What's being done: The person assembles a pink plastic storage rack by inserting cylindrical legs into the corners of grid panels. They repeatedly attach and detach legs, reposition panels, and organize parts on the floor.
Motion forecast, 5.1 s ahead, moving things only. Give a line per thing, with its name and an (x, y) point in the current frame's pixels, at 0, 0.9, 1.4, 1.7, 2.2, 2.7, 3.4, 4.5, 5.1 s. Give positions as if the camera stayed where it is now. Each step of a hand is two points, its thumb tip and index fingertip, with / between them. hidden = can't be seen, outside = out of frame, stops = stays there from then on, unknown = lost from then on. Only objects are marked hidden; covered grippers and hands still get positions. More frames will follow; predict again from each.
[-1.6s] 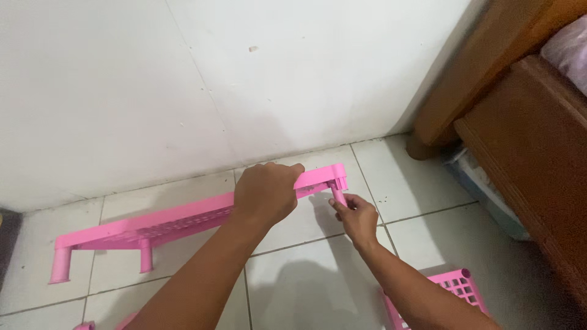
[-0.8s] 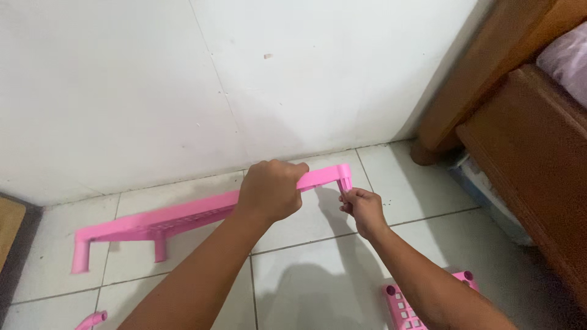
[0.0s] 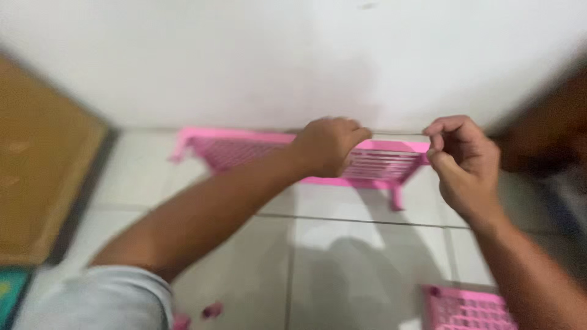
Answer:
pink plastic grid panel: (298, 160) (288, 172) (297, 160) (301, 158) (295, 161) (315, 163) (314, 184) (296, 177) (296, 177)
short pink plastic leg: hidden (260, 222) (464, 175) (471, 164) (458, 159) (439, 200) (403, 226) hidden hidden
left hand: (348, 156)/(364, 139) (265, 191)/(273, 172) (418, 160)/(429, 138) (424, 157)/(422, 150) (418, 166)/(417, 156) (364, 180)/(376, 152) (219, 201)/(224, 196) (149, 217)/(139, 198) outside
right hand: (427, 159)/(422, 144) (286, 226)/(284, 213) (430, 180)/(430, 193) (431, 174)/(432, 193) (424, 163)/(423, 182) (422, 205)/(418, 198) (413, 220)/(410, 216) (256, 202)/(247, 168) outside

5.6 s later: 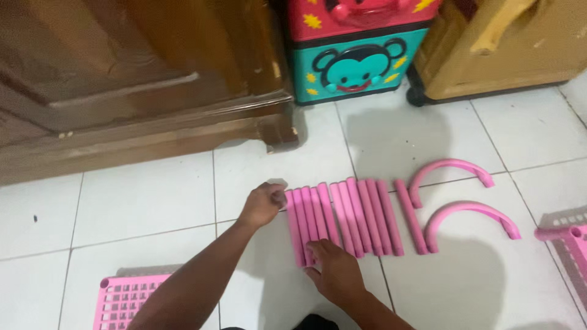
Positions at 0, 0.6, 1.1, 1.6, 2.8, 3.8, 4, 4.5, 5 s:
long pink plastic tube: (295, 229) (294, 216) outside outside outside hidden hidden hidden hidden
long pink plastic tube: (304, 226) (304, 226) (304, 226) (304, 226) (304, 226) (304, 226) (304, 226) (304, 226) (344, 188)
left hand: (285, 200)/(285, 190) (291, 185)/(287, 176) outside outside outside (402, 206)/(407, 176) (307, 205)/(308, 189) (283, 212)/(297, 188) (339, 158)/(335, 134)
right hand: (307, 272)/(309, 248) (306, 261)/(317, 236) outside outside unknown

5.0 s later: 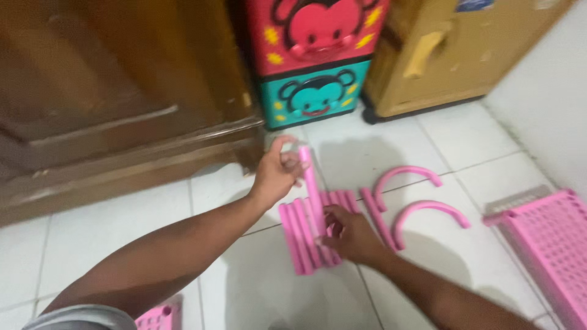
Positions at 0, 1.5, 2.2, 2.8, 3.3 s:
long pink plastic tube: (313, 192) outside outside hidden hidden
left hand: (306, 166)/(300, 147) outside outside outside (292, 200)/(297, 187)
right hand: (322, 240)/(327, 218) outside outside outside (352, 248)/(345, 211)

